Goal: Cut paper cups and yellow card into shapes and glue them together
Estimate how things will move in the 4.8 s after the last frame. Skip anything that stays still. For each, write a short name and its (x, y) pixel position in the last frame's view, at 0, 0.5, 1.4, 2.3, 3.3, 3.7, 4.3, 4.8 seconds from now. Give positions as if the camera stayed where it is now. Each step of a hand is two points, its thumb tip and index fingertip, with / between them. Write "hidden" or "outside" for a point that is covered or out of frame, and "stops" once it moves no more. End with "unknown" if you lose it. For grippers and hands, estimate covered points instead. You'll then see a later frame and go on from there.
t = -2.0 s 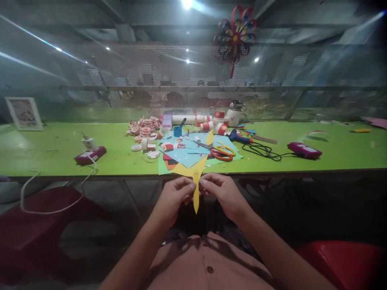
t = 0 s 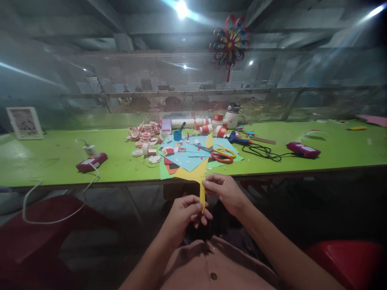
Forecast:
narrow pointed yellow card cutout: (203, 196) (197, 196) (196, 162) (167, 130) (180, 136) (182, 136) (147, 125) (158, 125)
small red paper cup scrap with logo cutout: (182, 150) (182, 150) (182, 150) (182, 150) (191, 145) (193, 145) (181, 148) (181, 148)
left hand: (204, 203)/(207, 206) (200, 190)/(203, 200) (199, 157)/(201, 166) (172, 129)/(170, 131) (189, 136)/(186, 140) (191, 138)/(190, 141) (158, 124)/(156, 123) (164, 128)/(164, 127)
right hand: (203, 183)/(205, 186) (197, 184)/(199, 188) (194, 153)/(198, 160) (181, 143)/(181, 142) (195, 142)/(192, 144) (196, 142)/(193, 139) (174, 137)/(174, 135) (170, 136)/(170, 136)

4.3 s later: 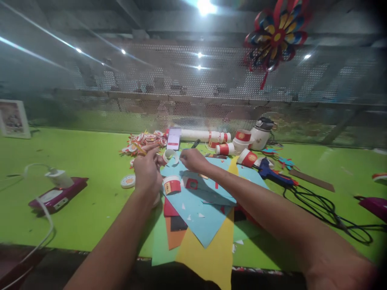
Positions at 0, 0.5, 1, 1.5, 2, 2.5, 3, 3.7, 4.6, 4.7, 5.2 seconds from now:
narrow pointed yellow card cutout: (141, 151) (160, 148) (185, 161) (183, 160) (174, 158) (174, 159) (180, 162) (180, 163) (182, 163) (183, 164) (196, 179)
scissors with red and yellow handles: (245, 196) (245, 196) (245, 196) (241, 195) (254, 187) (248, 200) (231, 195) (229, 193) (235, 185) (241, 183) (257, 185)
curved white and red paper cup wall piece: (171, 158) (173, 158) (202, 181) (206, 172) (199, 169) (198, 166) (205, 177) (207, 177) (212, 175) stops
small white paper cup strip: hidden hidden hidden hidden hidden hidden hidden hidden (199, 168) (198, 171) (209, 190)
left hand: (160, 149)/(157, 146) (170, 153)/(169, 151) (199, 167)/(195, 174) (199, 167)/(194, 170) (190, 162)/(187, 165) (194, 161)/(190, 166) (199, 166)/(199, 169) (199, 167)/(200, 171) (199, 168)/(198, 175) (200, 171)/(196, 178) (213, 190)/(206, 196)
right hand: (181, 161)/(182, 157) (176, 163)/(177, 162) (195, 165)/(197, 167) (267, 215)/(247, 199) (261, 202)/(253, 198) (251, 217)/(243, 210) (231, 194)/(227, 201) (225, 194)/(219, 194) (227, 187)/(227, 190) (236, 187)/(237, 181) (260, 188)/(259, 181)

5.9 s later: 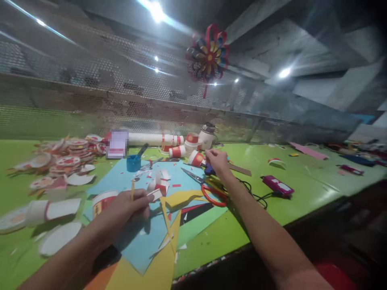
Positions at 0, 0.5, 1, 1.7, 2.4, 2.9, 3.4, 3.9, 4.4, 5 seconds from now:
blue hot glue gun: (210, 169) (207, 169) (215, 170) (227, 155) (183, 174) (183, 181) stops
small white paper cup strip: (154, 196) (152, 194) (156, 195) (151, 193) (150, 187) (153, 189) stops
left hand: (155, 195)/(146, 215) (154, 194)/(146, 211) (156, 196)/(149, 215) (150, 192)/(144, 204) (147, 187)/(143, 204) (149, 189)/(145, 209) (150, 189)/(145, 210) stops
right hand: (201, 154)/(202, 153) (203, 156)/(203, 155) (217, 165)/(217, 162) (224, 155)/(224, 155) (190, 183)/(190, 194) (188, 189)/(193, 199) (188, 189)/(194, 200) (189, 192)/(197, 202) stops

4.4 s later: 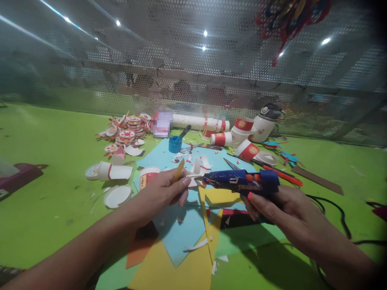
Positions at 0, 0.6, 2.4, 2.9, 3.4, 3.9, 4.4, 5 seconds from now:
narrow pointed yellow card cutout: (179, 170) (179, 170) (198, 196) (203, 197) (199, 190) (193, 179) (200, 183) (220, 194)
blue hot glue gun: (243, 181) (242, 181) (247, 171) (244, 171) (242, 170) (245, 172) (252, 176) (252, 176)
small white paper cup strip: (194, 180) (193, 180) (206, 207) (205, 209) (203, 203) (198, 192) (193, 181) (199, 193)
left hand: (194, 179)/(184, 200) (192, 180)/(183, 199) (202, 206)/(193, 218) (204, 210)/(192, 220) (204, 202)/(191, 215) (201, 191)/(196, 203) (189, 191)/(192, 193) (201, 193)/(193, 205)
right hand: (248, 196)/(257, 215) (248, 197)/(259, 218) (246, 179)/(244, 168) unknown

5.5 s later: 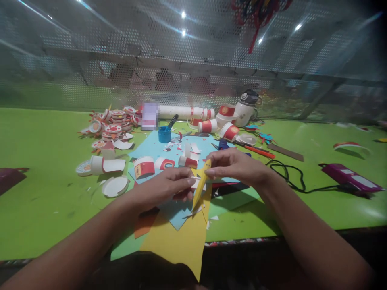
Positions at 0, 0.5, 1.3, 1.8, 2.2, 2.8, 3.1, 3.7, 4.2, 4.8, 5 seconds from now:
narrow pointed yellow card cutout: (201, 184) (201, 186) (200, 185) (199, 185) (199, 186) (197, 185) (196, 185) (195, 184) (195, 183) (193, 180) (193, 181)
small white paper cup strip: (196, 182) (201, 187) (204, 186) (202, 187) (202, 187) (201, 187) (200, 186) (191, 180) (193, 179) (190, 177) (189, 177)
left hand: (198, 181)/(195, 192) (201, 183)/(196, 196) (201, 181)/(203, 188) (204, 187)/(200, 190) (204, 187)/(197, 188) (204, 186)/(197, 189) (202, 186)/(195, 189) (200, 184)/(192, 185) (196, 180)/(193, 185) (195, 181)/(190, 182) (195, 184)/(191, 180)
right hand: (208, 174)/(208, 176) (205, 175)/(208, 178) (203, 172)/(205, 175) (202, 174)/(204, 175) (201, 174)/(203, 176) (199, 173)/(201, 176) (199, 174)/(201, 175) (196, 184)/(198, 186) (197, 181)/(197, 186) (194, 181)/(193, 187) (193, 181)/(192, 187)

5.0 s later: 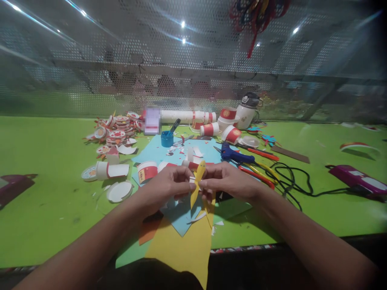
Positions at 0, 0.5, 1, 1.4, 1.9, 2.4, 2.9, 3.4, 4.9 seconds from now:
narrow pointed yellow card cutout: (197, 185) (195, 181) (194, 176) (194, 174) (194, 177) (193, 180) (196, 184) stops
left hand: (199, 189)/(194, 184) (198, 186)/(189, 183) (197, 181)/(188, 179) (197, 181)/(190, 180) (199, 180)/(189, 183) (198, 181)/(190, 183) (198, 188)/(193, 188) (200, 194)/(195, 187) (200, 190)/(196, 188)
right hand: (197, 185)/(196, 191) (196, 186)/(199, 191) (194, 185)/(198, 192) (194, 187)/(201, 194) (192, 192)/(198, 196) (194, 194)/(198, 195) (196, 187)/(202, 193) (197, 190)/(201, 192) (196, 186)/(200, 190)

